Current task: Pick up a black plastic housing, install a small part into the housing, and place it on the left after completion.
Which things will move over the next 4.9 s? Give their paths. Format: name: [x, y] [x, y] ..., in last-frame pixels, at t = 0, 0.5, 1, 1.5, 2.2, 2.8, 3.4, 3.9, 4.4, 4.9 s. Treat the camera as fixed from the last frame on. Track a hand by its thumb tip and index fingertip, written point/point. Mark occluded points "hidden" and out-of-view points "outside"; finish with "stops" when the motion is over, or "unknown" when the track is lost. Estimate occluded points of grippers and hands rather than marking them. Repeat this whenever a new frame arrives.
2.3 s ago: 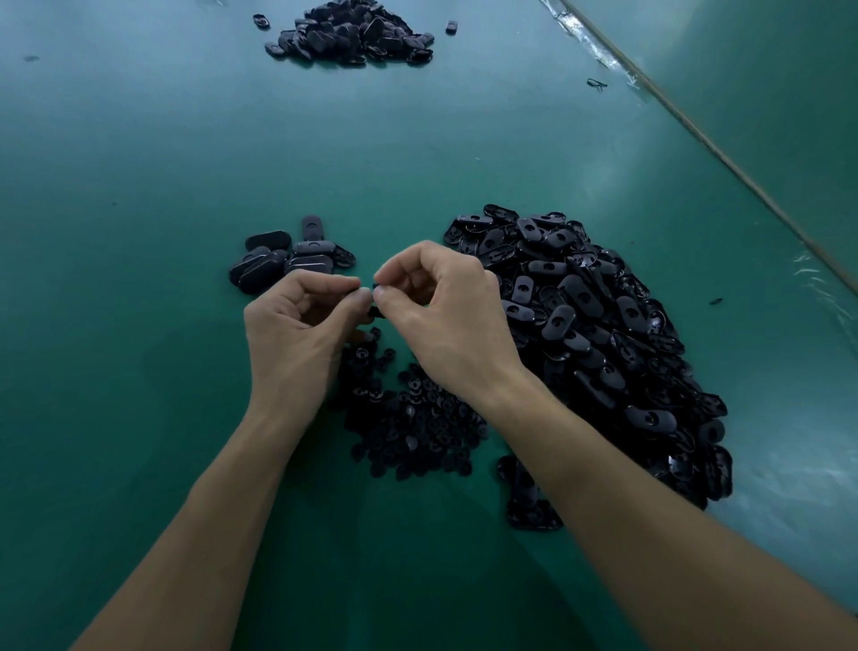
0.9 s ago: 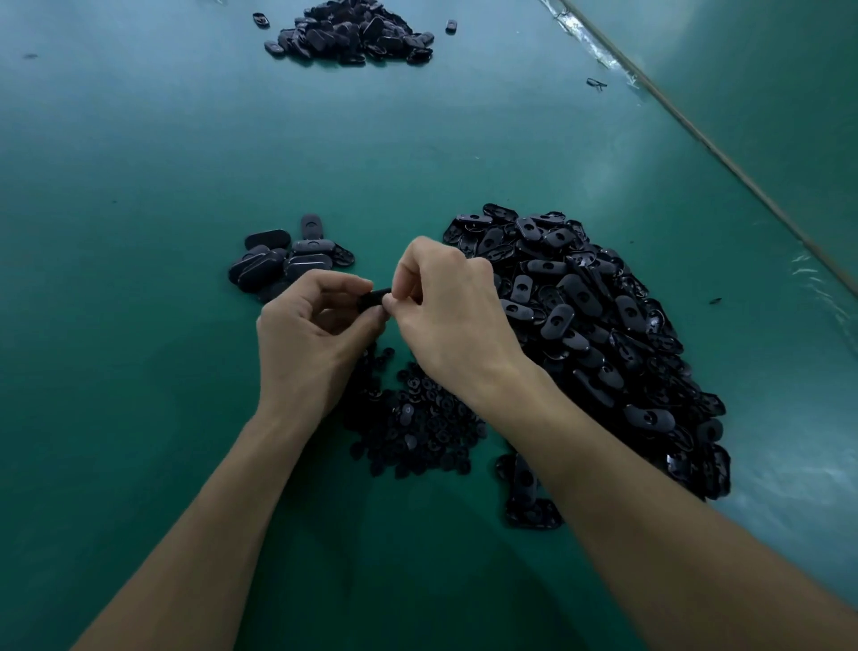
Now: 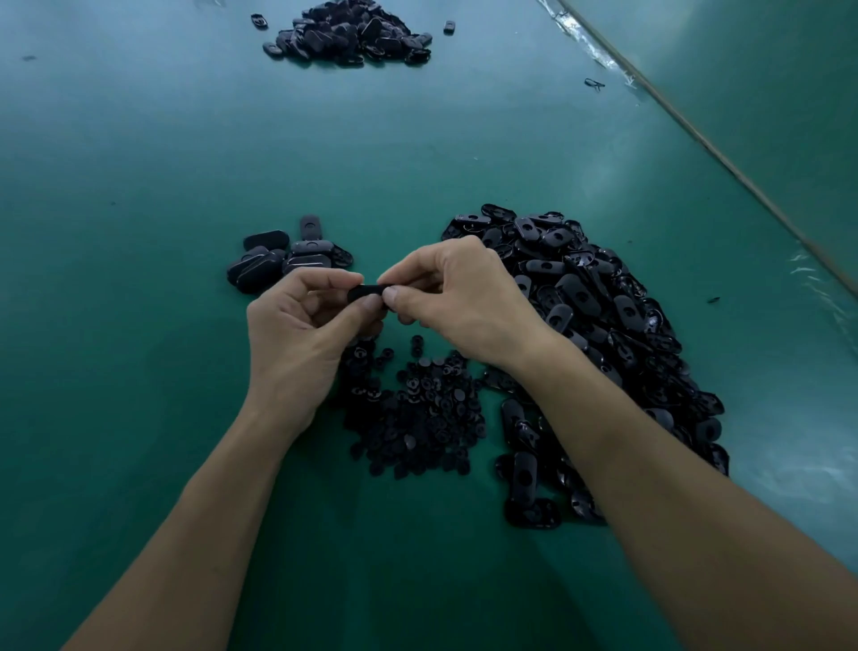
black oval plastic housing: [367, 293] [370, 294] [370, 297] [278, 261] hidden hidden hidden hidden hidden [281, 270]
black oval plastic housing: hidden hidden hidden hidden hidden [357, 279] [373, 292] [361, 286] [330, 282] [356, 280]
left hand: [378, 300]/[359, 282] [378, 304]/[364, 285] [377, 302]/[356, 286] [270, 273]/[263, 261] [314, 275]/[319, 269] [340, 271]/[349, 268] [369, 288]/[367, 271] [360, 286]/[360, 259] [323, 282]/[333, 241] [367, 289]/[360, 265]
right hand: [391, 292]/[380, 285] [393, 295]/[383, 292] [395, 293]/[380, 283] [455, 295]/[463, 267] [468, 263]/[466, 256] [373, 284]/[366, 278] [384, 292]/[388, 289] [402, 274]/[393, 269] [443, 286]/[444, 279] [471, 283]/[476, 266]

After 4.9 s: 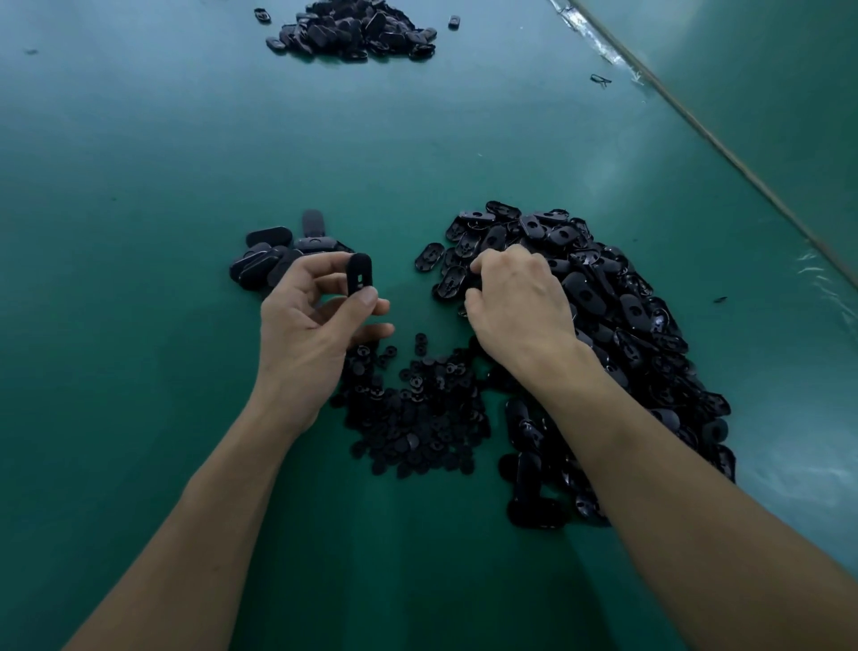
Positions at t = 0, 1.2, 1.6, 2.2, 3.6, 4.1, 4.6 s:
right hand: [475, 281]/[480, 264] [448, 276]/[456, 272] [449, 289]/[453, 281] [482, 280]/[472, 248] [406, 331]/[418, 318] [423, 365]/[424, 355] [434, 374]/[422, 347]

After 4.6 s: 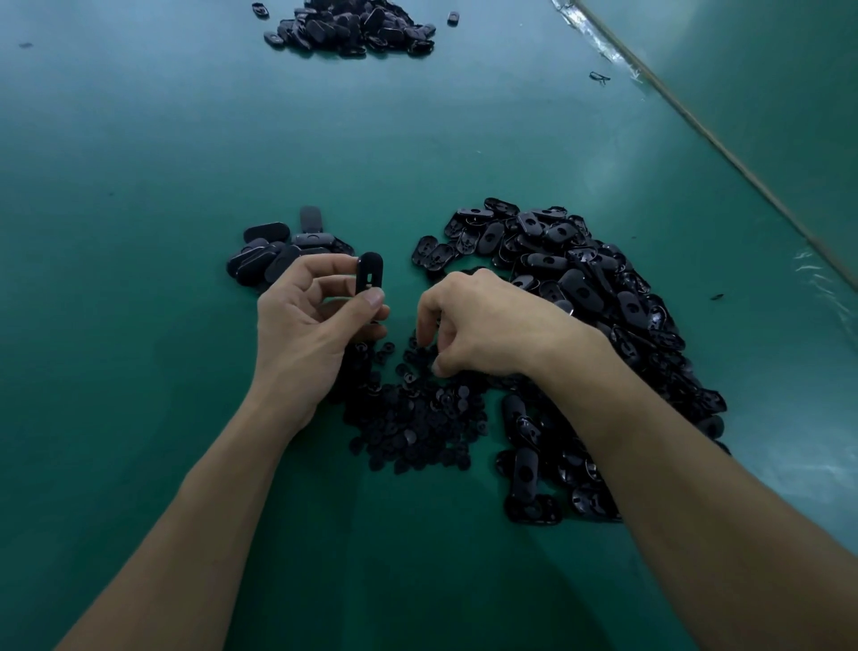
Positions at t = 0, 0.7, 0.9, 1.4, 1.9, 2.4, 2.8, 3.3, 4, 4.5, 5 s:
black oval plastic housing: [369, 276] [368, 275] [366, 274] [369, 274] [373, 276] [376, 278] [383, 286] [382, 293] [378, 302] [368, 290] [380, 293]
small round black part: hidden hidden hidden hidden [425, 305] [403, 286] [403, 285] [393, 294] hidden hidden hidden
left hand: [378, 292]/[362, 272] [376, 290]/[361, 272] [374, 290]/[363, 271] [372, 289]/[367, 268] [372, 289]/[373, 263] [373, 292]/[375, 263] [378, 297]/[378, 278] [391, 306]/[388, 281] [390, 314]/[393, 286] [376, 292]/[374, 277] [386, 300]/[377, 278]
right hand: [431, 370]/[420, 344] [432, 308]/[421, 322] [433, 299]/[420, 313] [428, 315]/[417, 314] [431, 303]/[415, 292] [409, 289]/[401, 284] [409, 293]/[405, 285] [403, 292]/[395, 288] [398, 300]/[384, 294] [388, 290]/[371, 280] [397, 297]/[390, 285]

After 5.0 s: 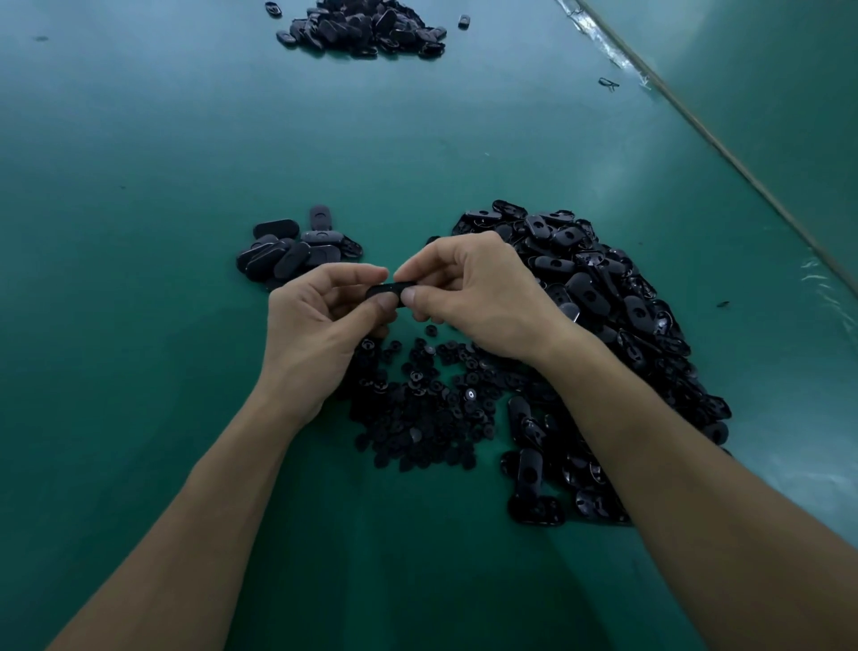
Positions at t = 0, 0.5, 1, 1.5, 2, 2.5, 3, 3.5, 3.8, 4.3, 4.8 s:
right hand: [406, 295]/[399, 284] [403, 288]/[392, 277] [397, 285]/[381, 278] [403, 282]/[390, 279] [400, 291]/[388, 283] [404, 291]/[389, 274] [405, 299]/[395, 288] [404, 296]/[398, 291] [406, 297]/[397, 290] [401, 289]/[393, 280] [405, 286]/[391, 273]

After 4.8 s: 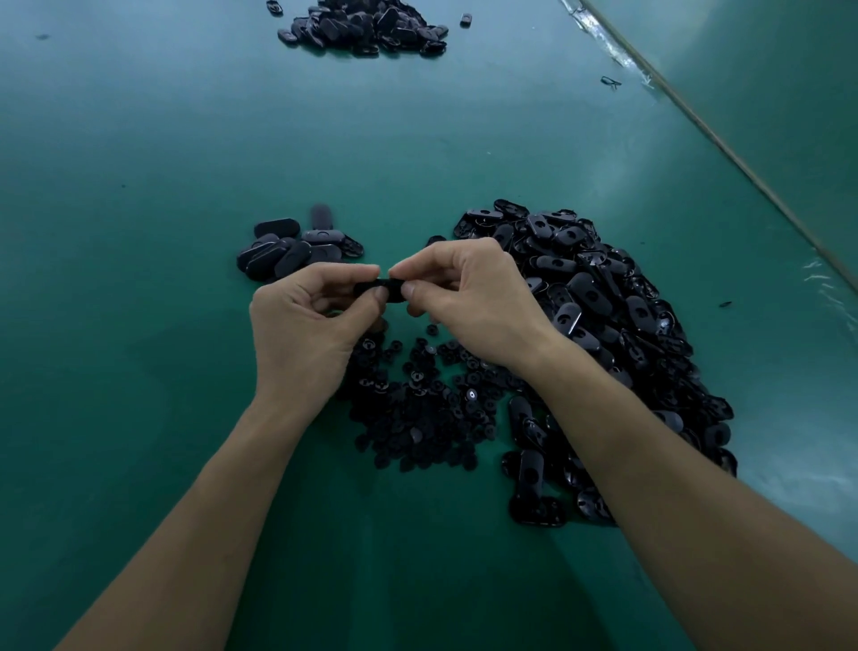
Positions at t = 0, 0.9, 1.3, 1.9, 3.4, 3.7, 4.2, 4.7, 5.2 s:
black oval plastic housing: [382, 289] [307, 287] hidden hidden hidden hidden hidden hidden hidden
black oval plastic housing: hidden hidden hidden [387, 288] [351, 269] [358, 268] [381, 281] stops
small round black part: hidden hidden hidden hidden hidden [405, 278] [386, 280] hidden hidden
left hand: [383, 289]/[377, 269] [311, 282]/[309, 267] [333, 271]/[330, 271] [372, 279]/[372, 269] [355, 269]/[347, 241] [366, 280]/[351, 242] [392, 298]/[380, 260] [389, 294]/[379, 266] [391, 300]/[385, 268]
right hand: [407, 287]/[393, 273] [480, 284]/[476, 264] [487, 247]/[488, 255] [399, 286]/[403, 283] [390, 312]/[386, 317] [410, 269]/[403, 268] [397, 277]/[387, 276] stops

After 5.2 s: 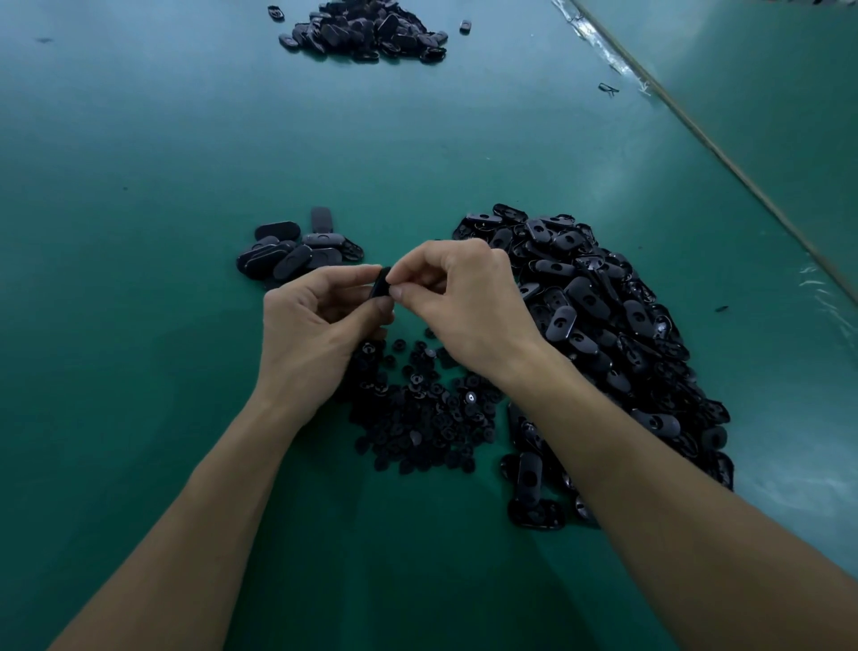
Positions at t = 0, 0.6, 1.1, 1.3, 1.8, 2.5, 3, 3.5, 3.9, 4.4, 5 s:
black oval plastic housing: [381, 285] [378, 281] [385, 290] [385, 291] [388, 293] [387, 294] [382, 281] [353, 269] [334, 280] [339, 273] hidden
black oval plastic housing: [460, 315] [460, 315] [460, 315] [460, 315] [460, 315] [460, 315] [460, 315] [460, 315] [460, 315] [443, 304] [422, 291]
left hand: [391, 302]/[385, 271] [381, 291]/[380, 267] [388, 295]/[380, 271] [390, 297]/[382, 275] [393, 298]/[385, 278] [391, 302]/[384, 283] [384, 291]/[372, 268] [361, 281]/[345, 244] [338, 283]/[318, 259] [347, 284]/[334, 276] [406, 290]/[400, 264]
right hand: [398, 285]/[388, 281] [393, 274]/[379, 254] [400, 287]/[394, 278] [396, 291]/[398, 282] [400, 293]/[401, 286] [401, 290]/[398, 285] [401, 280]/[399, 271] [429, 259]/[420, 245] [488, 284]/[482, 265] [488, 285]/[494, 268] [404, 255]/[398, 250]

